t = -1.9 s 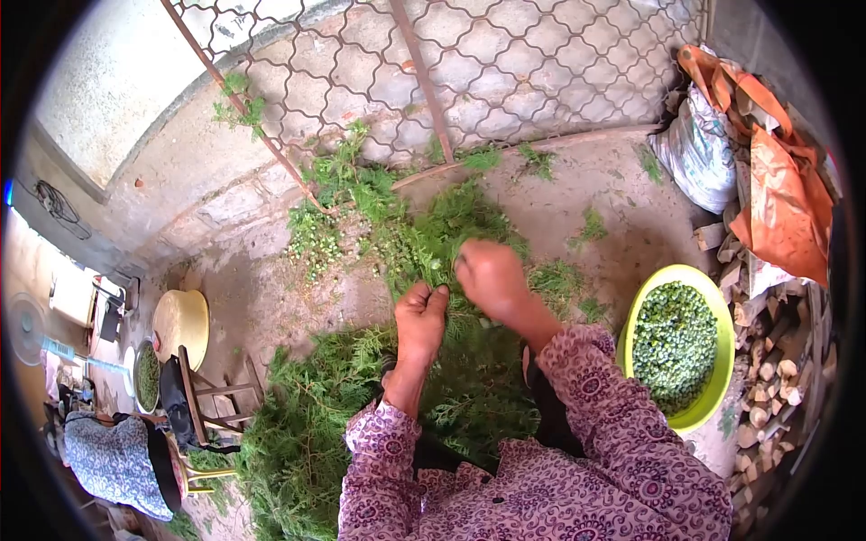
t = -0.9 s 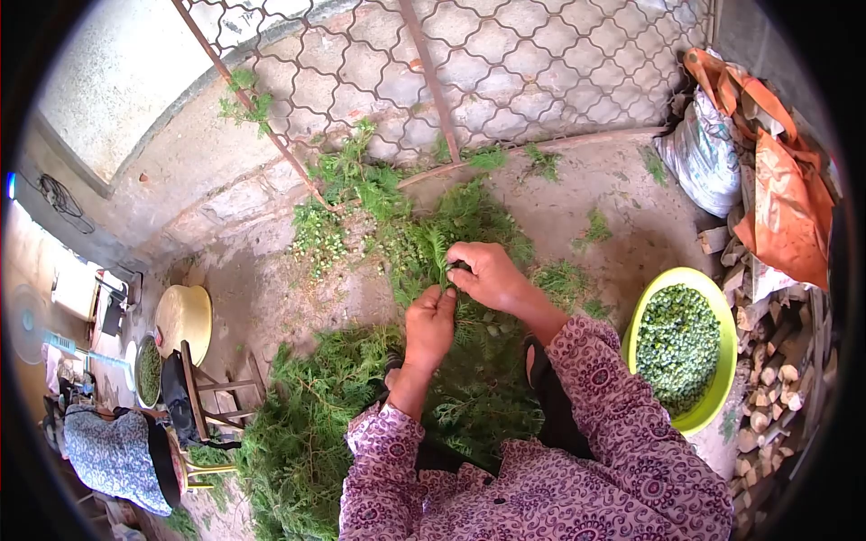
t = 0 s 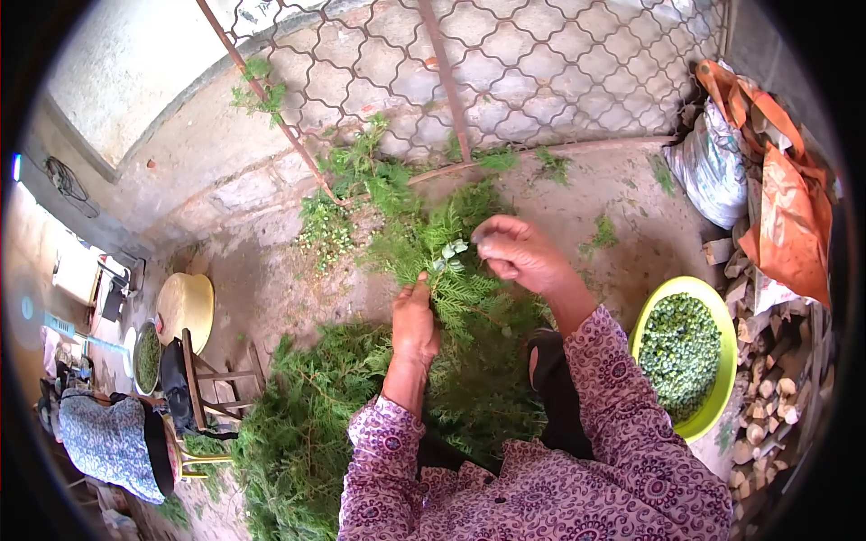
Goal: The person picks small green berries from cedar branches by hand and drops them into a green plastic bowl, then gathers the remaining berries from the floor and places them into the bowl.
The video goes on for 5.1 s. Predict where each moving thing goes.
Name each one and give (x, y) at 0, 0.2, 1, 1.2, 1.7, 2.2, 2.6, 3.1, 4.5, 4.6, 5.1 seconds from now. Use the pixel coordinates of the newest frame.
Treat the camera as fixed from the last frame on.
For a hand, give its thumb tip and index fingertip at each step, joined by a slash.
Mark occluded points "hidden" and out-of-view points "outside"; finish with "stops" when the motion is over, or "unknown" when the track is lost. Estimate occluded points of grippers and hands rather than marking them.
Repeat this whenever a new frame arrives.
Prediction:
leafy cedar branch: (438, 262) (441, 261) (432, 265) (428, 263) (419, 267) (424, 265) (424, 265) (411, 280) (412, 272) (409, 273) (407, 278)
left hand: (424, 281)/(431, 278) (432, 279)/(440, 276) (458, 280)/(459, 276) (455, 282)/(452, 277) (452, 280)/(447, 275) (454, 284)/(448, 275) (458, 286)/(452, 277) (437, 298)/(438, 287) (450, 286)/(446, 276) (450, 286)/(447, 277) (443, 284)/(437, 277)
right hand: (485, 246)/(480, 238) (470, 264)/(469, 256) (477, 269)/(473, 254) (491, 239)/(491, 231) (483, 233)/(476, 236) (468, 267)/(466, 247) (475, 267)/(473, 249) (494, 240)/(490, 246) (468, 247)/(468, 264) (464, 250)/(466, 265) (500, 225)/(495, 227)

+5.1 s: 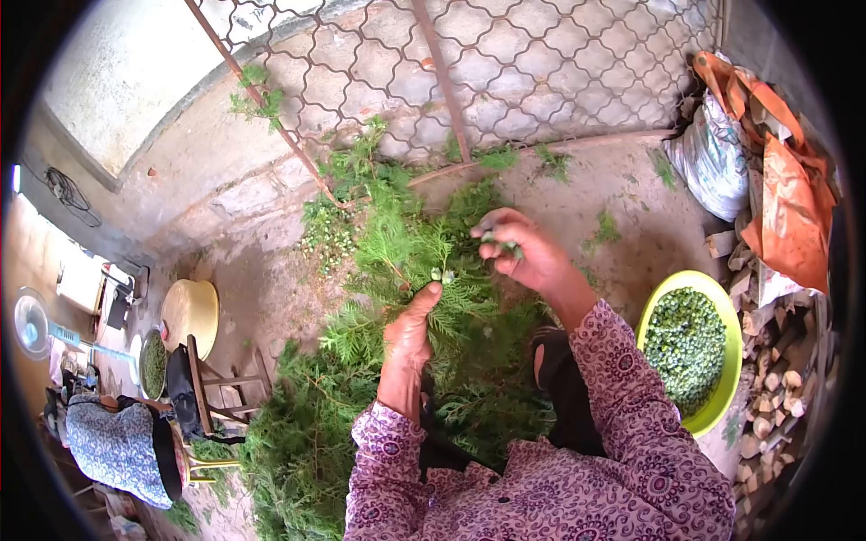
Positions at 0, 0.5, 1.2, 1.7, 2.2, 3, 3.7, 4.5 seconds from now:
leafy cedar branch: (406, 280) (412, 274) (407, 275) (415, 274) (409, 285) (411, 281) (480, 226) (480, 226)
handful of small green berries: (506, 246) (496, 260) (481, 281) (503, 271) (526, 259) (510, 276) (496, 290) (507, 267)
left hand: (442, 286)/(436, 278) (452, 286)/(450, 278) (450, 290)/(444, 278) (457, 294)/(455, 282) (390, 272)/(390, 273) (390, 268)/(387, 263) (476, 310)/(476, 277) (458, 299)/(456, 287)
right hand: (498, 224)/(493, 227) (458, 280)/(458, 270) (462, 262)/(466, 268) (463, 280)/(466, 279) (513, 240)/(509, 240) (467, 275)/(473, 265) (475, 273)/(480, 288) (498, 246)/(485, 255)

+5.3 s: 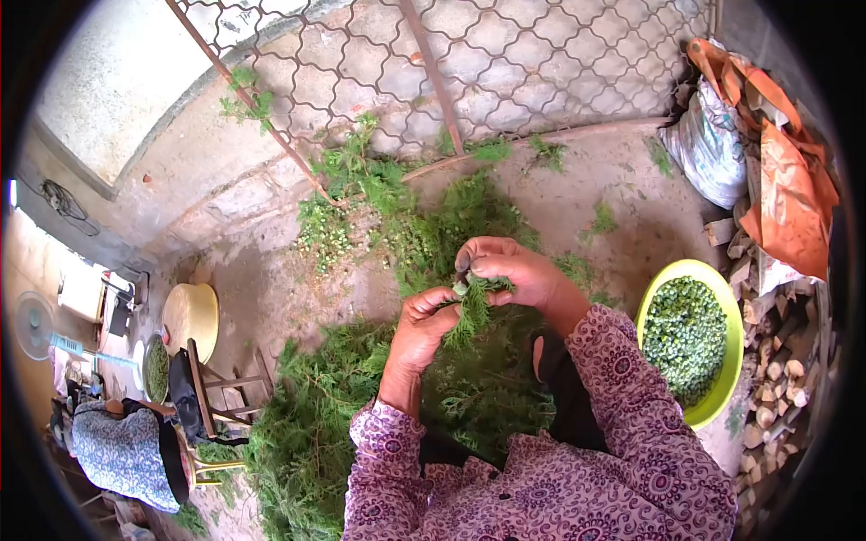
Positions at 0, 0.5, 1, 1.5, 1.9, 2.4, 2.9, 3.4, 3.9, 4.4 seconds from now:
leafy cedar branch: (468, 219) (468, 219) (414, 281) (408, 310) (409, 354) (336, 384) hidden hidden hidden hidden
handful of small green berries: (498, 284) (490, 288) (518, 243) (500, 260) (487, 274) (697, 329) hidden hidden hidden hidden
left hand: (459, 309)/(463, 297) (460, 306)/(467, 298) (337, 275)/(346, 287) (325, 292)/(338, 279) (329, 303)/(345, 289) (254, 383)/(270, 376) (287, 453)/(282, 447) (352, 388)/(343, 372) (434, 383)/(431, 359) (433, 387)/(433, 361)
right hand: (478, 265)/(468, 272) (470, 270)/(468, 276) (511, 223)/(505, 223) (450, 296)/(441, 285) (473, 252)/(471, 261) (708, 308)/(699, 316) (728, 356)/(715, 360) (638, 331)/(635, 338) (530, 323)/(534, 298) (502, 346)/(502, 343)

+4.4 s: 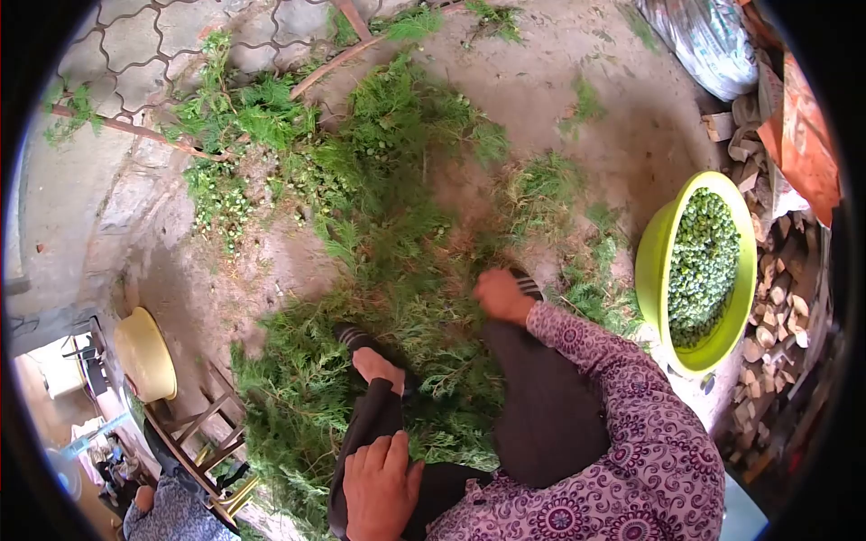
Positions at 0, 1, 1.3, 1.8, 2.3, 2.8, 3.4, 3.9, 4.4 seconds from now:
clump of loose cedar scraps: (543, 191) (543, 191) (543, 191) (543, 191) (543, 191) (543, 191) (515, 176) (503, 161) (503, 161)
left hand: (417, 467)/(405, 434) (427, 466)/(416, 429) (429, 468)/(417, 434) (430, 471)/(417, 437) (424, 466)/(415, 438) (433, 469)/(423, 435) (438, 467)/(428, 431) stops
right hand: (484, 303)/(483, 298) (436, 268)/(433, 262) (454, 343)/(450, 338) (461, 300)/(462, 280) (495, 204)/(515, 181) (454, 294)/(461, 277) (536, 185)/(558, 175) (488, 263)/(496, 247) (561, 347)/(566, 338)

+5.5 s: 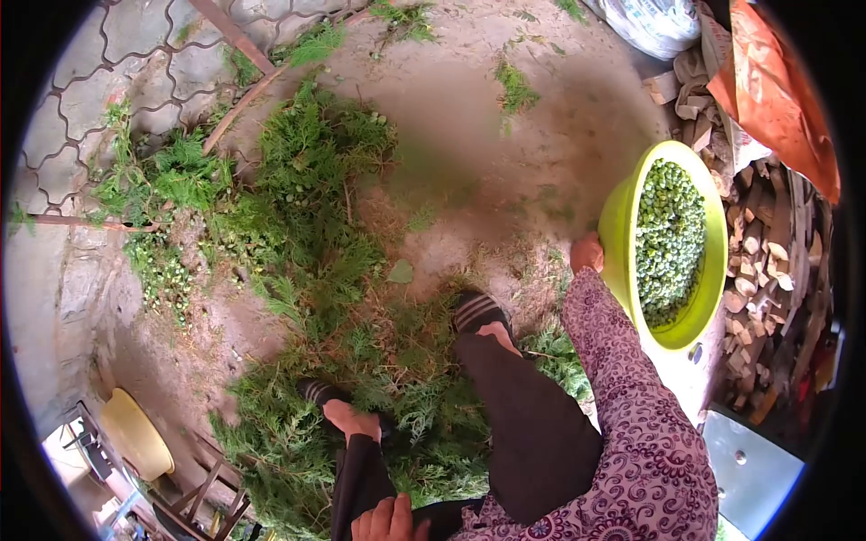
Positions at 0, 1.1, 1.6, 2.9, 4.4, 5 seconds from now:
green plastic bowl of berries: (664, 245) (664, 245) (665, 245) (629, 245) (639, 281) (639, 281)
left hand: (423, 526)/(402, 498) (455, 534)/(450, 520) outside/(467, 540) outside (653, 359)/(645, 357) (691, 391)/(679, 375)
right hand: (577, 241)/(587, 241) (699, 328)/(695, 325) (692, 324)/(683, 326) (650, 339)/(645, 333) (633, 303)/(632, 292) (691, 376)/(691, 374)

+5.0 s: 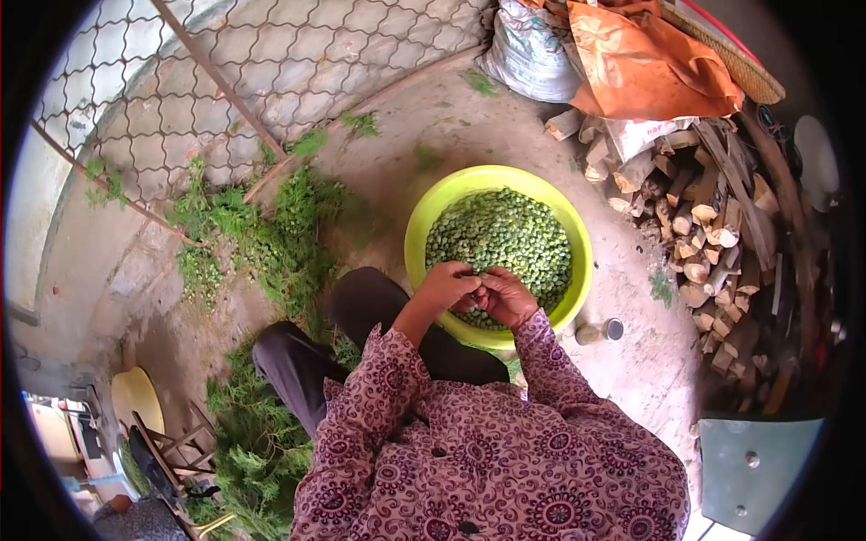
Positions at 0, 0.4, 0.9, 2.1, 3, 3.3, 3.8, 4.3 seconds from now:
left hand: (478, 278)/(477, 276) (469, 287)/(471, 288) (454, 259)/(457, 267) (444, 267)/(444, 275) (462, 275)/(455, 265) (464, 285)/(466, 281) (466, 293)/(466, 292) (466, 267)/(464, 266)
right hand: (485, 273)/(487, 273) (519, 269)/(519, 270) (491, 283)/(509, 269) (495, 288)/(499, 270) (466, 289)/(467, 288) (464, 295)/(463, 295) (496, 282)/(495, 281) (509, 336)/(512, 332)

